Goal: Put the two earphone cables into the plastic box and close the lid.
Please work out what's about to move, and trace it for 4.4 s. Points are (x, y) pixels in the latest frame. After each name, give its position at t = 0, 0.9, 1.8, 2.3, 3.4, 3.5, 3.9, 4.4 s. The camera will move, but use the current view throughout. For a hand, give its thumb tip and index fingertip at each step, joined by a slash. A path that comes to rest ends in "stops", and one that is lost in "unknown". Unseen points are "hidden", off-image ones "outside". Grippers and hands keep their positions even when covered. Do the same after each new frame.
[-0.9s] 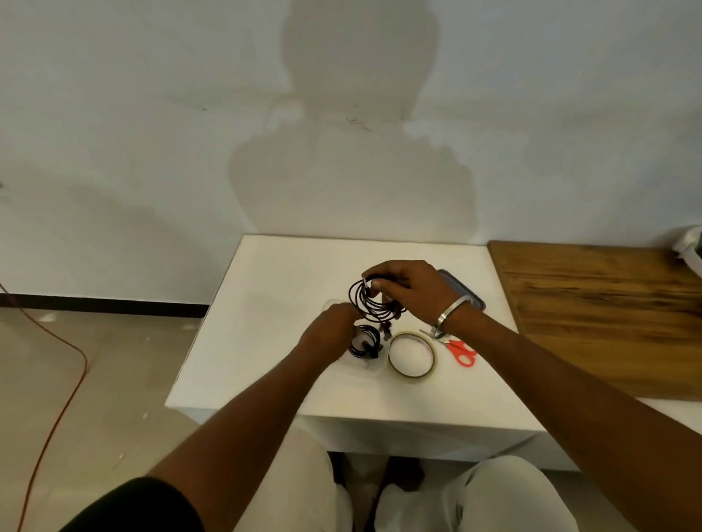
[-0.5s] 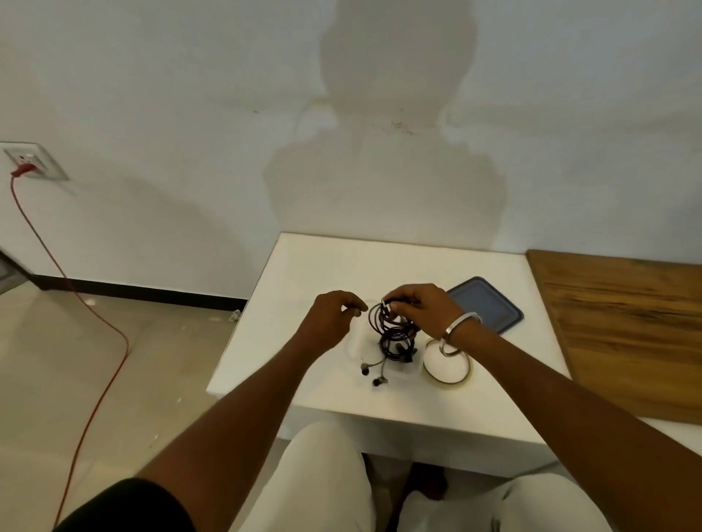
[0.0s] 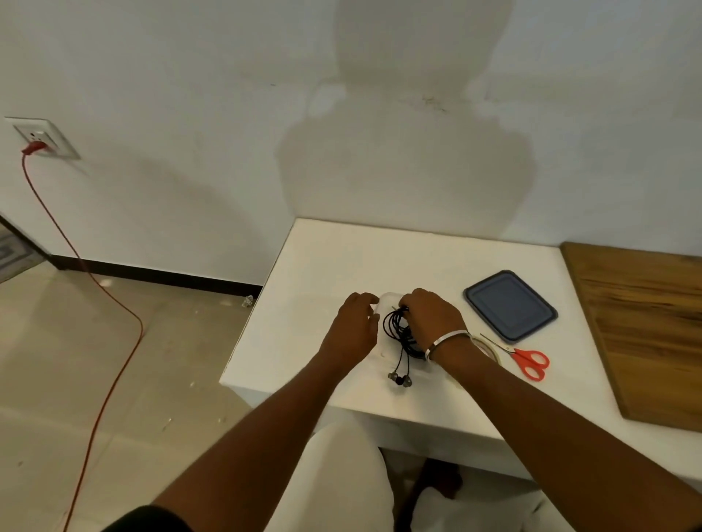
clear plastic box: (398, 335) (401, 330) (415, 338) (412, 341) (415, 344) stops
grey-blue square lid: (510, 305) (510, 305) (504, 303) (501, 302) (417, 346) (413, 345) (416, 341) (417, 340)
left hand: (376, 312)/(376, 300) (426, 367)/(409, 349) (410, 320)/(390, 334) (379, 312)/(375, 317) (392, 321)/(375, 320) (390, 321)/(375, 320) (390, 316)/(376, 319) (390, 319)/(378, 310)
right hand: (410, 311)/(404, 306) (406, 325)/(399, 317) (521, 304)/(515, 289) (539, 304)/(543, 314) (378, 399)/(377, 380) (399, 365)/(399, 356) (452, 333)/(462, 332) (449, 321)/(457, 320)

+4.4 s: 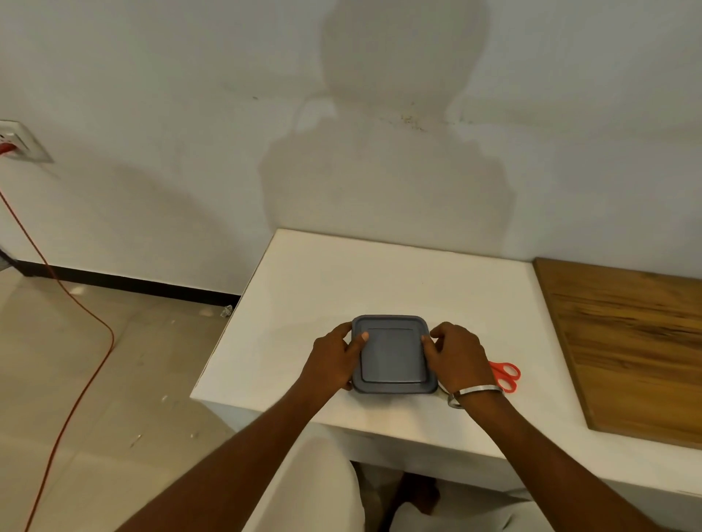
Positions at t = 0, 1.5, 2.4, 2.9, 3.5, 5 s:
clear plastic box: (393, 360) (394, 358) (392, 359) (409, 305) (513, 285) (529, 290)
grey-blue square lid: (393, 353) (394, 350) (393, 350) (411, 295) (516, 276) (530, 277)
roll of clear tape: (454, 377) (454, 377) (454, 377) (454, 377) (454, 377) (499, 355)
red-handled scissors: (499, 374) (499, 374) (499, 374) (499, 374) (499, 374) (548, 366)
left hand: (367, 331)/(355, 322) (369, 333)/(361, 333) (365, 342)/(352, 328) (384, 296)/(370, 281) (482, 277)/(470, 265) (479, 340)/(475, 332)
right hand: (425, 334)/(433, 333) (426, 324)/(433, 326) (424, 346)/(426, 344) (441, 297)/(442, 295) (547, 281)/(545, 282) (546, 386)/(548, 374)

